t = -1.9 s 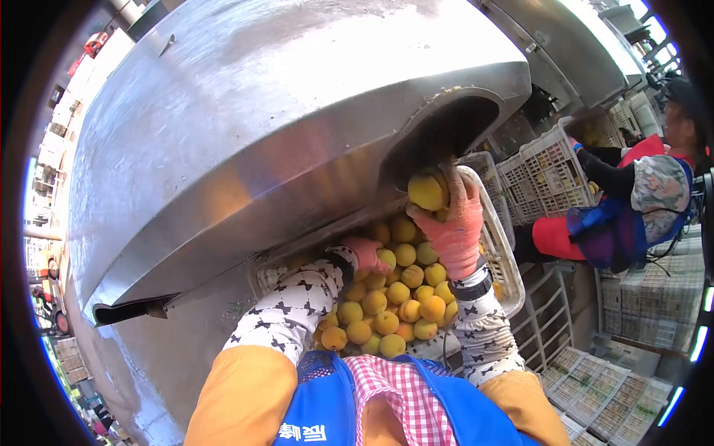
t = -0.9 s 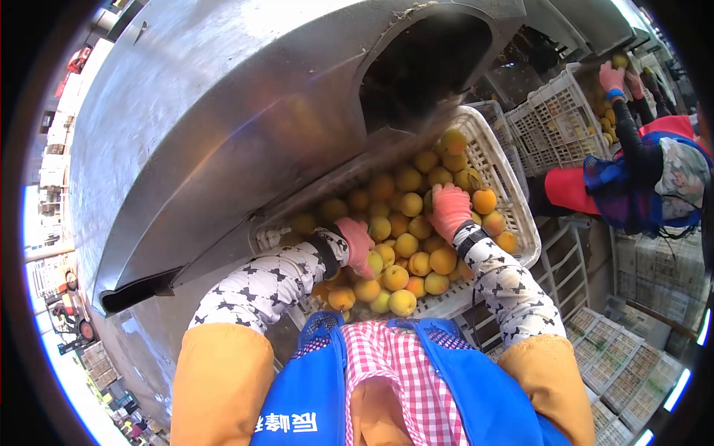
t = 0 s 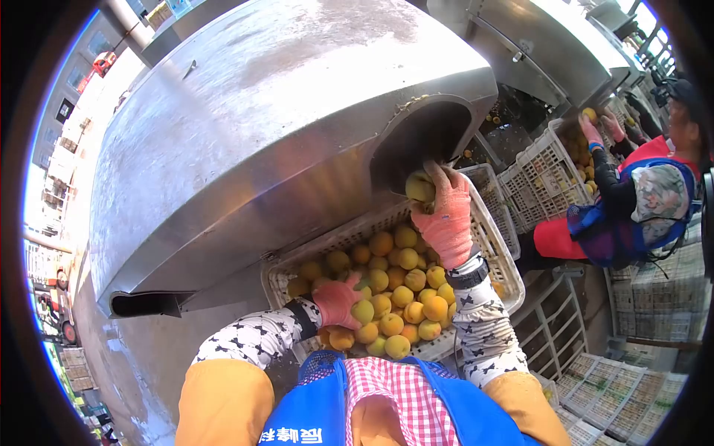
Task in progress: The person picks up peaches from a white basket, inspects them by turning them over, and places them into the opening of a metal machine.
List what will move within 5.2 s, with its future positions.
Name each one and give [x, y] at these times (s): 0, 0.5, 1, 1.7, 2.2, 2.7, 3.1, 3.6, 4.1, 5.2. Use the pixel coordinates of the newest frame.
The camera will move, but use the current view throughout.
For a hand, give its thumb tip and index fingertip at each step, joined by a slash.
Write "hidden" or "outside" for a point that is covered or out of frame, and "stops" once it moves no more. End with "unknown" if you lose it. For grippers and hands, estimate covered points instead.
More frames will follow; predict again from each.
yellow peach: hidden [427, 239] [423, 242] [416, 171] hidden hidden hidden hidden hidden hidden
yellow-green peach: hidden hidden [370, 262] [359, 221] [351, 226] [369, 217] [364, 227] [405, 195] [418, 166] hidden
yellow peach with pink blush: [360, 311] [366, 310] [344, 296] [365, 272] [359, 278] [374, 273] [367, 274] [382, 270] [372, 259] hidden
yellow-orange peach: hidden hidden hidden [388, 229] [380, 235] [414, 218] hidden hidden hidden hidden
left hand: [356, 328]/[363, 297] [361, 328]/[366, 295] [377, 270]/[387, 271] [334, 225]/[379, 225] [321, 230]/[370, 225] [343, 227]/[389, 224] [344, 227]/[379, 230] [363, 203]/[413, 222] [355, 235]/[367, 219] [322, 340]/[328, 316]
right hand: [417, 201]/[430, 161] [427, 197]/[434, 186] [417, 261]/[422, 220] [400, 184]/[424, 149] [388, 196]/[414, 148] [401, 235]/[423, 186] [402, 167]/[408, 155] [393, 217]/[418, 167] [392, 175]/[416, 133] [427, 314]/[428, 291]

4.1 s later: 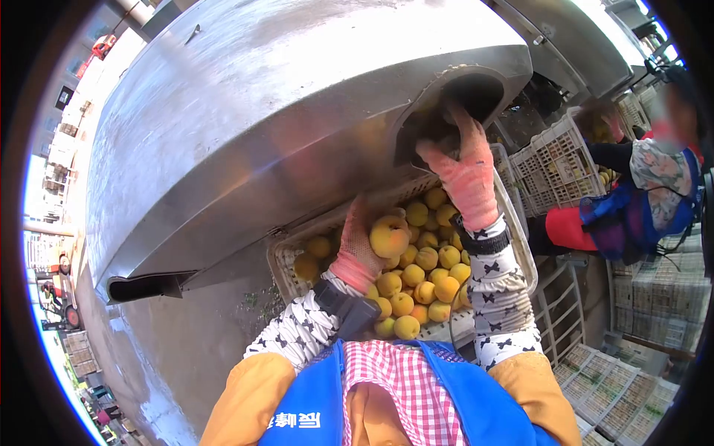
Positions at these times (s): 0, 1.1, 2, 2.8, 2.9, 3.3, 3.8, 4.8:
yellow peach: hidden [440, 281] [425, 143] hidden hidden hidden hidden hidden
yellow peach: hidden hidden [386, 204] [429, 187] [432, 169] hidden hidden hidden
yellow-orange peach: hidden [342, 307] [390, 242] [406, 230] [410, 226] [392, 212] [433, 190] hidden
left hand: [372, 210]/[384, 194] [330, 320]/[337, 294] [393, 219]/[402, 205] [405, 191]/[425, 179] [411, 189]/[426, 174] [369, 197]/[387, 188] [410, 197]/[425, 183] [379, 330]/[380, 302]
right hand: [419, 148]/[445, 105] [439, 296]/[441, 271] [415, 156]/[430, 126] [428, 214]/[440, 170] [426, 192]/[452, 147] [417, 153]/[439, 123] [425, 218]/[445, 167] [434, 300]/[438, 290]

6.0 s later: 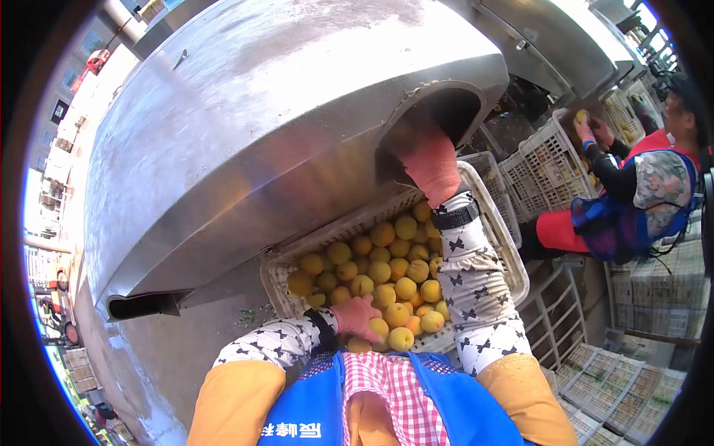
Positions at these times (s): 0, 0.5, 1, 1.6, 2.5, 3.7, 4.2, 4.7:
yellow peach: hidden [430, 319] [432, 259] [412, 164] hidden hidden hidden hidden
yellow-orange peach: hidden hidden hidden [378, 225] [415, 195] hidden hidden hidden
yellow peach with red blush: hidden [387, 306] [396, 284] [346, 221] [360, 211] [406, 162] hidden hidden
pale yellow peach: hidden [367, 324] [379, 313] [363, 259] [374, 249] [378, 269] [378, 270] [395, 270]
yellow-green peach: hidden hidden hidden hidden hidden hidden [447, 195] [417, 237]
left hand: [378, 343]/[378, 317] [393, 314]/[396, 309] [395, 280]/[418, 283] [321, 214]/[371, 217] [342, 210]/[372, 198] [385, 253]/[381, 227] [372, 245]/[384, 241] [398, 236]/[415, 236]
right hand: [394, 144]/[398, 123] [433, 322]/[434, 313] [442, 275]/[431, 237] [401, 169]/[419, 150] [408, 215]/[425, 170] [395, 166]/[414, 138] [438, 213]/[455, 190] [416, 246]/[420, 218]

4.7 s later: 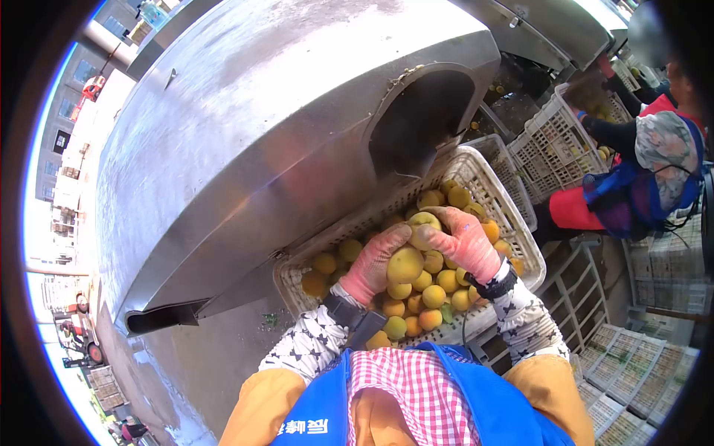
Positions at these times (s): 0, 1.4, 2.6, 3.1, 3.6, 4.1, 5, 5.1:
pale yellow peach: [405, 264] [410, 191] hidden hidden hidden hidden hidden hidden
blemished yellow peach: hidden hidden [438, 207] [411, 156] hidden hidden hidden hidden
golden peach: hidden hidden [391, 244] [365, 210] [341, 219] [359, 209] [392, 216] [398, 215]
yellow peach: hidden hidden [405, 253] [396, 214] [380, 220] [410, 206] hidden hidden
left hand: [405, 229]/[423, 227] [372, 174]/[417, 177] [385, 252]/[406, 241] [339, 215]/[391, 194] [306, 223]/[363, 197] [324, 213]/[372, 194] [372, 226]/[376, 196] [377, 225]/[383, 196]
right hand: [423, 237]/[426, 208] [404, 219]/[425, 160] [428, 224]/[437, 183] [407, 173]/[420, 131] [400, 205]/[415, 149] [403, 230]/[415, 179] [397, 235]/[408, 191] [399, 237]/[414, 189]

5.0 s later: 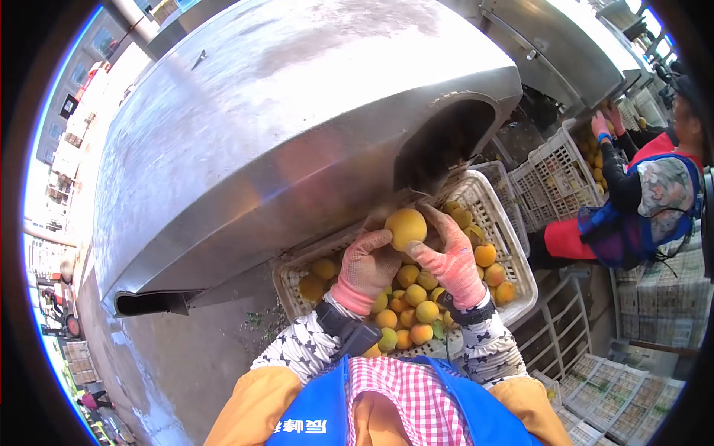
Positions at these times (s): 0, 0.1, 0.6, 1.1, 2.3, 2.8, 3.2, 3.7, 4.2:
golden peach: [405, 229] [410, 228] [426, 216] [420, 131] hidden hidden hidden hidden hidden
yellow-green peach: hidden hidden hidden hidden [435, 238] [443, 200] [418, 162] hidden hidden
orange peach: hidden hidden hidden hidden hidden [420, 248] [384, 276] [403, 232] [422, 223]
left hand: [385, 236]/[392, 208] [389, 235]/[398, 208] [398, 205]/[420, 200] [400, 248]/[388, 237] [407, 255]/[409, 244] [430, 216]/[442, 202] [395, 276]/[394, 248] [399, 247]/[401, 228] [413, 215]/[418, 193]
right hand: [408, 247]/[421, 207] [409, 250]/[428, 205] [416, 239]/[445, 190] [424, 157]/[442, 123] [433, 250]/[436, 222] [436, 220]/[457, 173] [405, 170]/[434, 142] [408, 256]/[423, 209] [414, 246]/[440, 190]

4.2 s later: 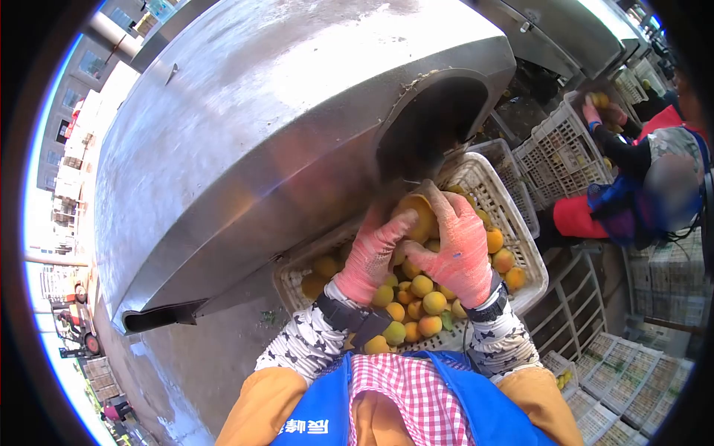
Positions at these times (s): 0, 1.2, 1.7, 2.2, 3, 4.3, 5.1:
yellow peach: hidden [459, 204] [434, 236] [437, 213] hidden hidden hidden
yellow peach: hidden hidden [396, 253] [387, 222] [386, 216] hidden hidden
yellow peach: hidden hidden hidden hidden hidden [452, 208] [427, 233]
left hand: [404, 210]/[409, 185] [392, 285]/[391, 264] [411, 273]/[410, 262] [361, 208]/[402, 200] [360, 220]/[377, 200] [383, 282]/[387, 259] [399, 239]/[409, 226]
right hand: [409, 243]/[432, 180] [452, 233]/[450, 215] [446, 220]/[436, 238] [422, 233]/[446, 181] [409, 167]/[439, 123] [444, 213]/[448, 204] [426, 256]/[431, 204]

